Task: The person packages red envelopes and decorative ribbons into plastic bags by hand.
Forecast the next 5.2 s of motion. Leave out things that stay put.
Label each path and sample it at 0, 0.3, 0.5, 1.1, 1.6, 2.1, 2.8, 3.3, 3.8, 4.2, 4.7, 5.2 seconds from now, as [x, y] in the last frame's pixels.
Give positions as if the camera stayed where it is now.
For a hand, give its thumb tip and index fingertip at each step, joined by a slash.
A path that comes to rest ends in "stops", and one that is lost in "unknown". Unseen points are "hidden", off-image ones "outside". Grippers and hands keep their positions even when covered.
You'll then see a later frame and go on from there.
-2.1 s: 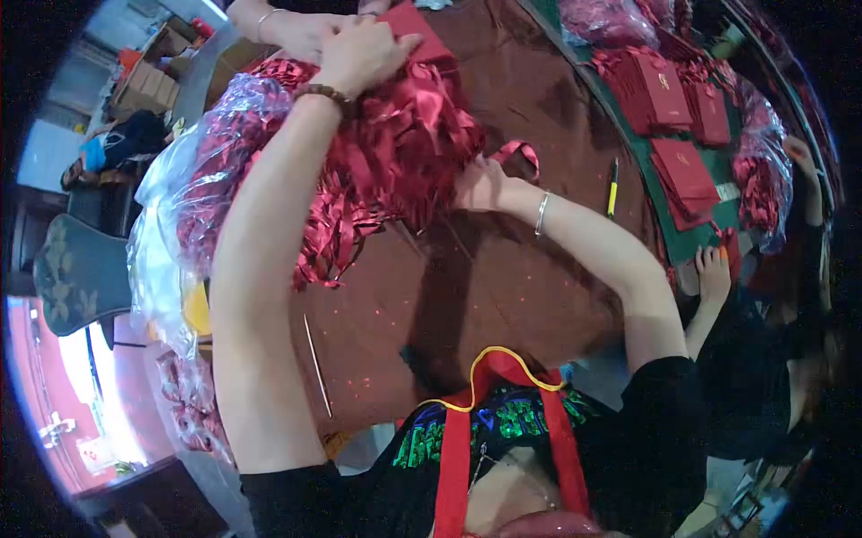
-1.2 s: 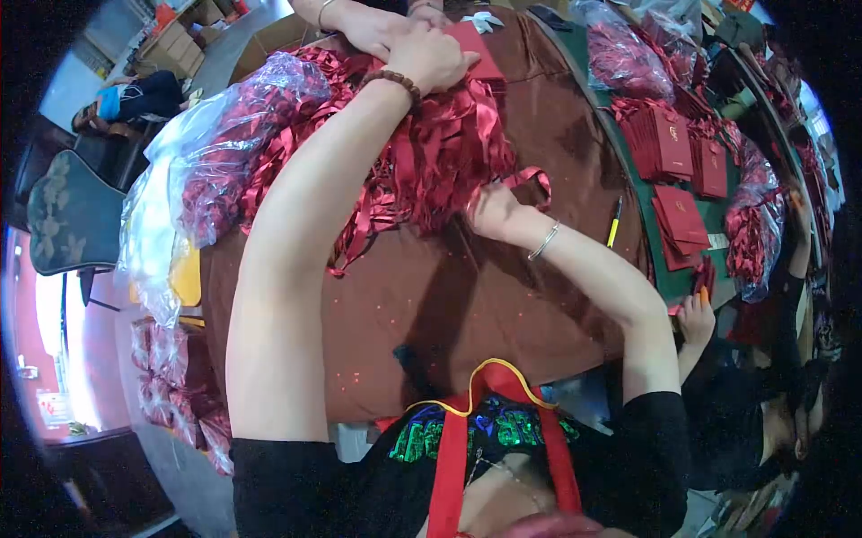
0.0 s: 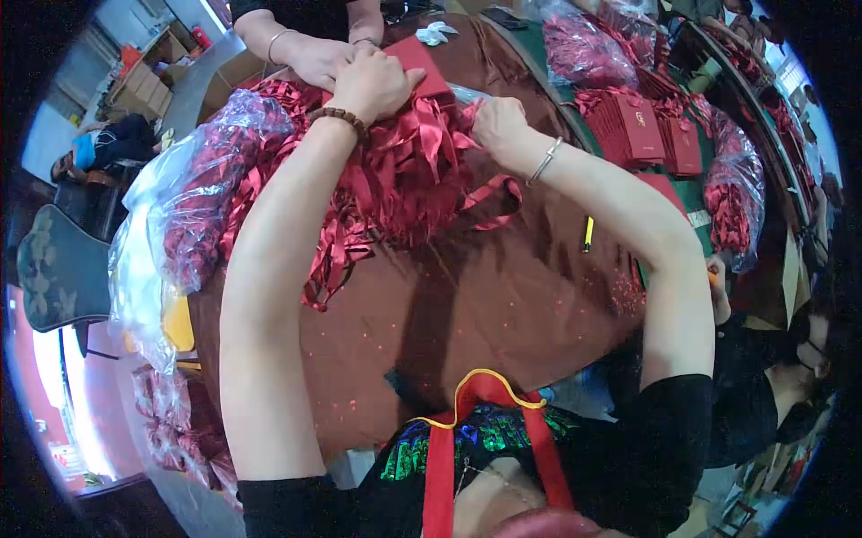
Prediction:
bundle of red envelopes with ribbons: [411, 141] [410, 146] [409, 146] [410, 144] [410, 144] [414, 144] [410, 156] [404, 166] [407, 156] [405, 146] [406, 135] [405, 130]
clear plastic bag: [467, 105] [462, 94] [465, 91] [459, 77] [475, 89] [445, 76] [457, 151] [451, 180] [442, 186] [435, 180] [436, 160] [405, 150]
left hand: [418, 79]/[388, 76] [425, 73]/[391, 72] [425, 72]/[388, 77] [425, 75]/[395, 74] [432, 82]/[401, 79] [428, 77]/[396, 80] [431, 75]/[401, 71] [415, 69]/[397, 63] [426, 74]/[407, 66] [423, 75]/[400, 76] [420, 71]/[416, 51] [412, 72]/[403, 67]
right hand: [491, 137]/[488, 131] [490, 117]/[488, 106] [501, 111]/[495, 98] [483, 87]/[480, 66] [489, 82]/[484, 50] [490, 114]/[485, 101] [465, 239]/[459, 228] [423, 262]/[424, 251] [394, 264]/[397, 253] [374, 257]/[369, 257] [381, 234]/[374, 218] [428, 206]/[407, 163]

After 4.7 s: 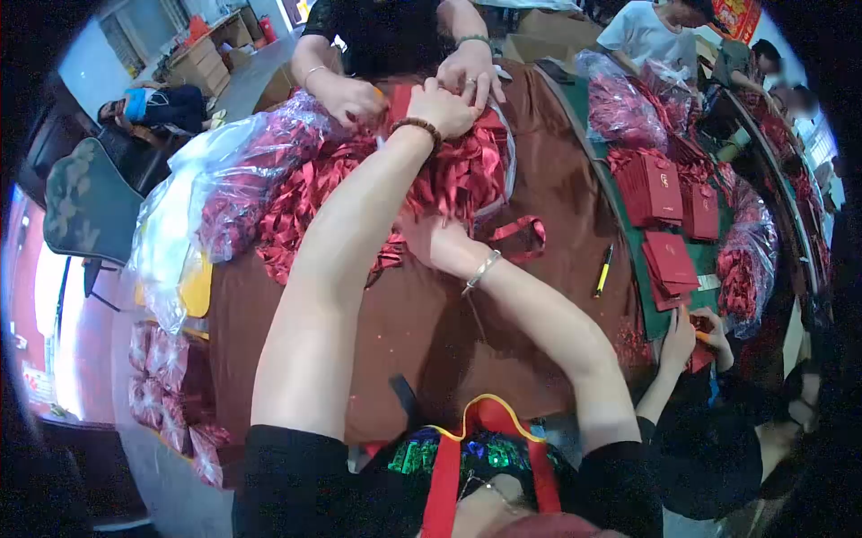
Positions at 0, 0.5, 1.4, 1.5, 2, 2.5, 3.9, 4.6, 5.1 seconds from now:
bundle of red envelopes with ribbons: [455, 161] [456, 158] [454, 161] [453, 159] [463, 157] [453, 146] [445, 158] [443, 154] [438, 144]
clear plastic bag: [478, 188] [459, 169] [466, 176] [465, 173] [478, 163] [464, 122] [463, 149] [452, 154] [436, 148]
left hand: [478, 108]/[477, 90] [471, 108]/[463, 102] [490, 115]/[450, 97] [490, 118]/[450, 96] [481, 117]/[451, 93] [486, 120]/[464, 93] [445, 130]/[451, 124] [468, 111]/[453, 108] [398, 170]/[416, 90]
right hand: [418, 243]/[413, 229] [469, 219]/[458, 180] [547, 236]/[536, 218] [568, 212]/[563, 206] [505, 167]/[515, 146] [510, 62]/[511, 76] [468, 69]/[458, 79] [474, 61]/[452, 71] [440, 84]/[433, 97]

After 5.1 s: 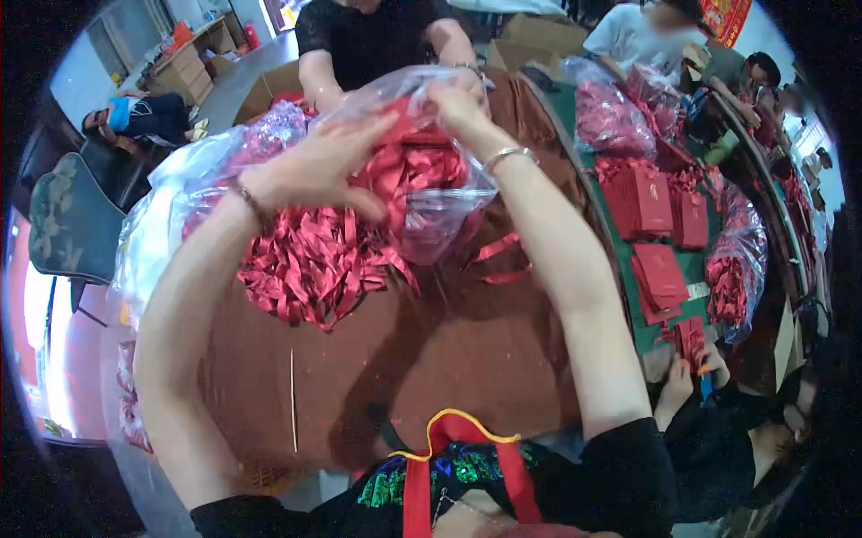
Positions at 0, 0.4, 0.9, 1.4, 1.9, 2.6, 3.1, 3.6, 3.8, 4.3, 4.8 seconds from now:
bundle of red envelopes with ribbons: [415, 168] [415, 168] [402, 180] [412, 169] [419, 177] [435, 175] [443, 170] [439, 176] [432, 172] stops
clear plastic bag: [418, 168] [418, 162] [399, 171] [389, 161] [404, 158] [431, 159] [449, 149] [437, 159] [430, 156] [428, 163] [426, 150]
left hand: [376, 199]/[394, 111] [356, 160]/[403, 126] [315, 189]/[331, 170] [176, 104]/[163, 68] [335, 93]/[346, 104] [423, 78]/[431, 85] [420, 76]/[425, 87] [414, 80]/[422, 90] [408, 81]/[417, 90] [407, 85]/[413, 90] [347, 70]/[368, 60]
right hand: [421, 99]/[414, 113] [414, 106]/[411, 110] [407, 90]/[404, 94] [418, 97]/[410, 110] [420, 103]/[419, 105] [437, 89]/[425, 104] [552, 59]/[504, 54] [436, 103]/[427, 86] [439, 99]/[440, 93] [408, 112]/[407, 112] [461, 72]/[446, 71]

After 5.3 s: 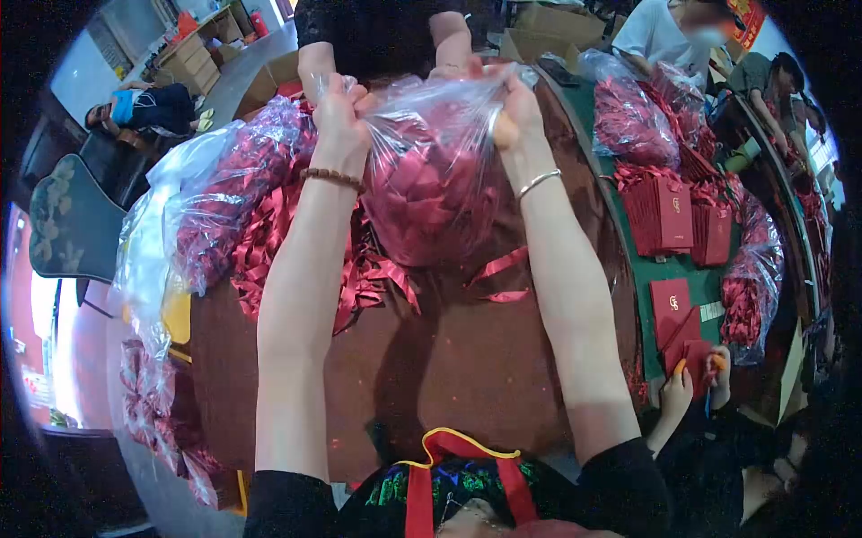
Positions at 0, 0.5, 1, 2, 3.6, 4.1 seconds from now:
bundle of red envelopes with ribbons: [431, 199] [430, 194] [433, 200] [428, 212] hidden [443, 347]
clear plastic bag: [431, 172] [428, 167] [434, 184] [428, 187] hidden [447, 329]
left hand: [335, 72]/[341, 81] [397, 35]/[399, 46] [473, 69]/[479, 69] [441, 132]/[430, 76] unknown
right hand: [506, 65]/[475, 62] [409, 91]/[412, 68] [408, 117]/[409, 74] [418, 77]/[405, 79] unknown

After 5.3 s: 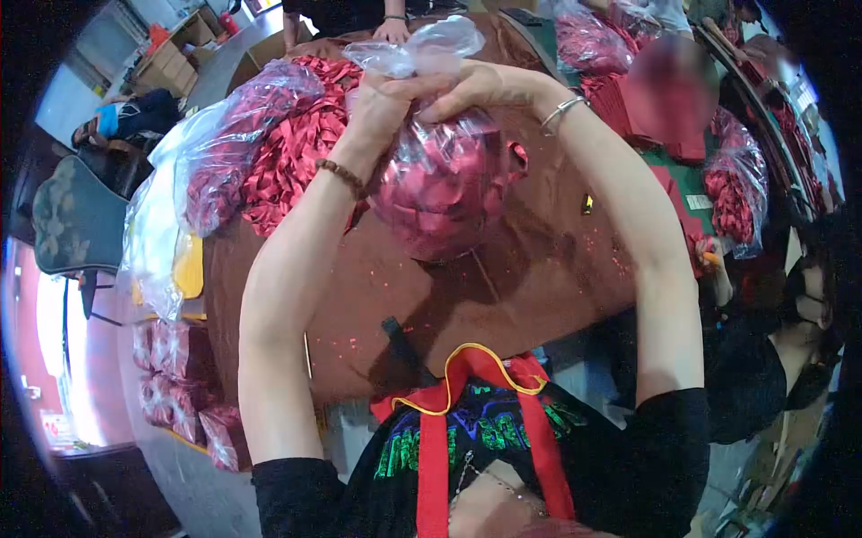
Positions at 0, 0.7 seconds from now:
bundle of red envelopes with ribbons: [438, 188] [443, 168]
clear plastic bag: [435, 161] [440, 141]
left hand: [440, 76]/[435, 64] [359, 35]/[379, 31]
right hand: [428, 116]/[397, 97] [465, 11]/[430, 31]

